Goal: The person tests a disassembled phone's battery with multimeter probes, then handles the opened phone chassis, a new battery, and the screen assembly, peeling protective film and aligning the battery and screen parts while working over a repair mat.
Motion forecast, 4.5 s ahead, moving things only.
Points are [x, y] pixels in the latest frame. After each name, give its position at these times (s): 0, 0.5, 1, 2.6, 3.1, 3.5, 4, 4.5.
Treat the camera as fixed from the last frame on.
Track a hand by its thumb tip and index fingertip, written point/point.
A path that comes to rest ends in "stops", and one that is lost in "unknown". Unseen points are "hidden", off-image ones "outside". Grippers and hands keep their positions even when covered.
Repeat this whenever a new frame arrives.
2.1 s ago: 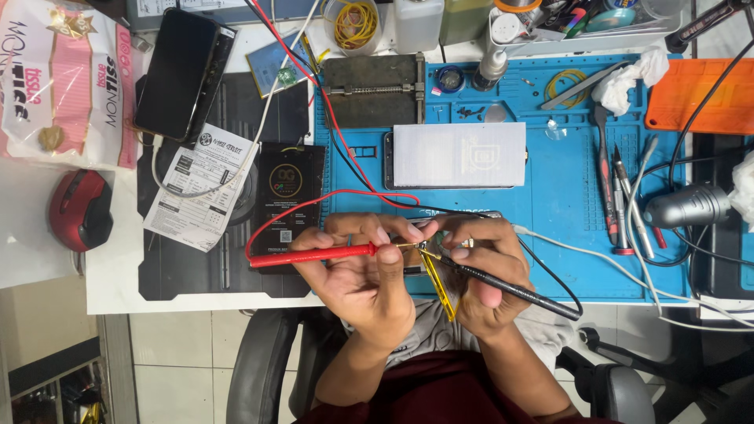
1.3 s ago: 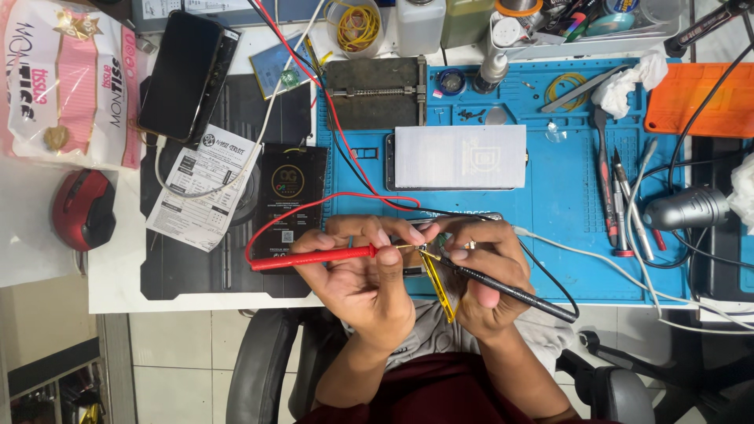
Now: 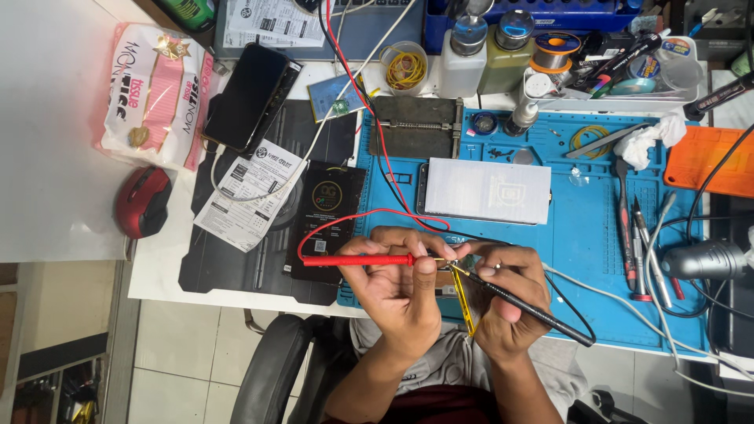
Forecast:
red multimeter probe: [360, 260] [379, 276] [354, 282] hidden hidden hidden hidden hidden
black multimeter probe: [530, 309] [532, 291] [516, 293] hidden hidden hidden hidden hidden
yellow-edged silver phone battery: [463, 302] [472, 278] [439, 275] [369, 321] [395, 309] [399, 311] [419, 294] [509, 289]
left hand: [435, 257]/[387, 244] [460, 301]/[408, 268] [437, 295]/[384, 279] [351, 298]/[338, 228] [376, 287]/[362, 233] [381, 289]/[369, 236] [399, 272]/[389, 227] [498, 275]/[487, 230]
right hand: [502, 309]/[489, 271] [511, 296]/[509, 248] [499, 286]/[493, 239] unknown

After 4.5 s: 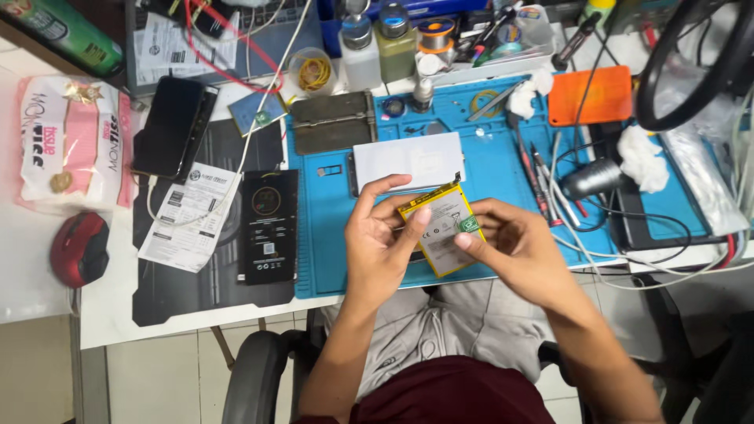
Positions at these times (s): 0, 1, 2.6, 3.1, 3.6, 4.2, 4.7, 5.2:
yellow-edged silver phone battery: [443, 230] [579, 268] [435, 250] [433, 226] [406, 254] [414, 233] [474, 236] [608, 183]
blue battery tester board: hidden hidden hidden hidden hidden [421, 184] [379, 146] [357, 168]
left hand: [426, 215]/[410, 179] outside [427, 226]/[443, 216] [436, 210]/[437, 196] [417, 235]/[430, 224] [411, 221]/[416, 215] [370, 184]/[369, 150] [340, 176]/[320, 149]
right hand: [463, 235]/[460, 210] [600, 278]/[598, 257] outside unknown

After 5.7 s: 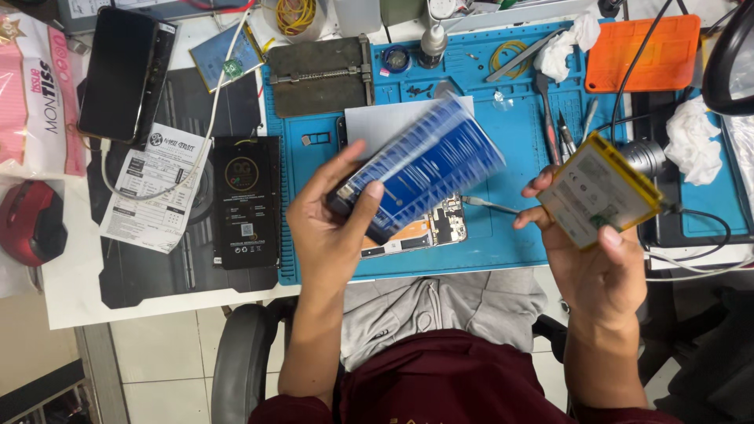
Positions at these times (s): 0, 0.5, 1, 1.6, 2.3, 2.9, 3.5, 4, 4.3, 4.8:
yellow-edged silver phone battery: [597, 191] [557, 223] [525, 236] [527, 232] [534, 188] [634, 166] [687, 162] [638, 163] [632, 165] [623, 165]
blue battery tester board: [419, 168] [458, 203] [463, 216] [466, 219] [465, 206] [570, 182] [627, 175] [582, 182] [577, 184] [570, 183]
opened phone chassis: [409, 227] [409, 227] [409, 227] [409, 227] [409, 227] [405, 224] [425, 233] [428, 243] [429, 246] [436, 242]
left hand: [379, 185]/[361, 144] [424, 213]/[400, 178] [434, 228]/[415, 191] [436, 229]/[422, 191] [414, 289]/[386, 161] [401, 264]/[382, 186] [473, 287]/[413, 207] [477, 278]/[405, 230] [478, 282]/[388, 214] [481, 284]/[350, 186]
right hand: [608, 234]/[574, 169] [501, 265]/[598, 181] [470, 259]/[579, 210] [472, 251]/[585, 209] [496, 219]/[563, 159] [587, 194]/[650, 144] [636, 192]/[688, 138] [595, 191]/[651, 139] [587, 194]/[642, 141] [580, 193]/[632, 137]

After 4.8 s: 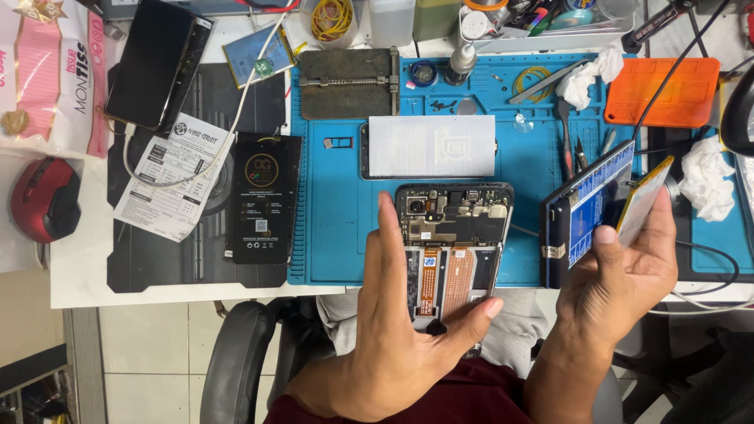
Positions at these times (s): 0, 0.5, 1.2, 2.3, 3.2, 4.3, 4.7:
yellow-edged silver phone battery: [643, 200] [637, 198] [626, 192] [634, 206] [634, 284] [648, 298] [635, 297]
blue battery tester board: [589, 213] [583, 211] [570, 204] [568, 212] [547, 255] [556, 266] [546, 264]
opened phone chassis: [451, 259] [451, 259] [435, 249] [426, 211] [418, 221] [416, 227] [422, 226]
left hand: [499, 305]/[379, 196] [497, 303]/[381, 197] [485, 289]/[364, 199] [470, 258]/[370, 160] [400, 272]/[440, 185] [405, 268]/[428, 194] [410, 278]/[434, 180]
right hand: [600, 224]/[652, 174] [594, 223]/[646, 178] [583, 215]/[635, 168] [586, 225]/[660, 185] [560, 287]/[700, 274] [566, 296]/[714, 289] [556, 296]/[702, 286]

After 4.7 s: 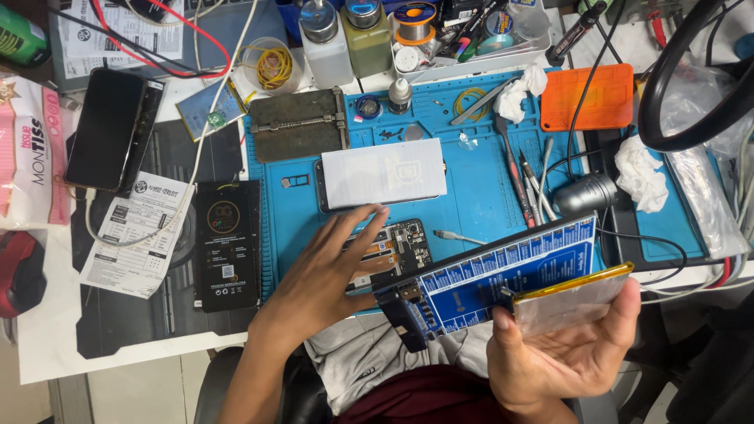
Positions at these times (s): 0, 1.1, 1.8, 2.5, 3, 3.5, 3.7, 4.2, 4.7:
yellow-edged silver phone battery: [571, 302] [623, 269] [592, 245] [576, 232] [593, 231] [603, 231] stops
blue battery tester board: [490, 279] [542, 246] [521, 227] [509, 217] [527, 212] [538, 210] stops
white paper sheet: [384, 173] [384, 173] [384, 173] [384, 173] [384, 189] [383, 179] [379, 171] [381, 182] [380, 187]
dark phone back cover: [381, 179] [381, 179] [381, 179] [381, 179] [376, 203] stops
left hand: [376, 306]/[383, 208] [381, 293]/[369, 232] [384, 291]/[362, 228] [374, 268]/[358, 208] [353, 240]/[350, 144] [357, 229]/[347, 148] [356, 219]/[345, 138] [354, 232]/[348, 150] [345, 244]/[349, 161]
right hand: [501, 310]/[631, 284] [544, 269]/[678, 256] [528, 253]/[638, 233] [517, 239]/[614, 221] [532, 235]/[638, 215] [539, 232]/[646, 217] stops

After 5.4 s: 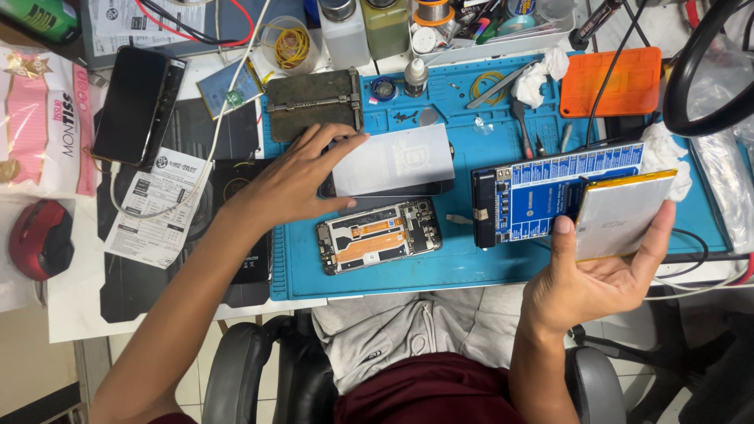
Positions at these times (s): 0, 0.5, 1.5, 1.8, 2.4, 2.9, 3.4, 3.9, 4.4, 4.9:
yellow-edged silver phone battery: [622, 216] [624, 216] [596, 226] [570, 261] [554, 326] [552, 328] [551, 330] [526, 291] [544, 266] [642, 228]
blue battery tester board: [556, 194] [558, 195] [524, 202] [486, 251] [455, 306] [457, 308] [459, 311] [453, 281] [453, 256] [564, 218]
white paper sheet: [392, 160] [398, 157] [404, 146] stops
dark phone back cover: [388, 172] [394, 158] stops
left hand: [351, 212]/[365, 135] [342, 224]/[359, 129] [397, 239]/[381, 125] [457, 341]/[421, 229] [434, 381]/[376, 290] [434, 375]/[379, 298] [437, 367]/[380, 301] [419, 393]/[382, 280] [403, 325]/[377, 205] [392, 267]/[370, 195]
right hand: [558, 214]/[670, 203] [559, 215]/[672, 203] [530, 228]/[653, 216] [502, 281]/[624, 242] [481, 343]/[587, 303] [477, 341]/[594, 307] [477, 338]/[598, 315] [467, 303]/[584, 273] [483, 285]/[596, 246] [566, 236]/[681, 212]

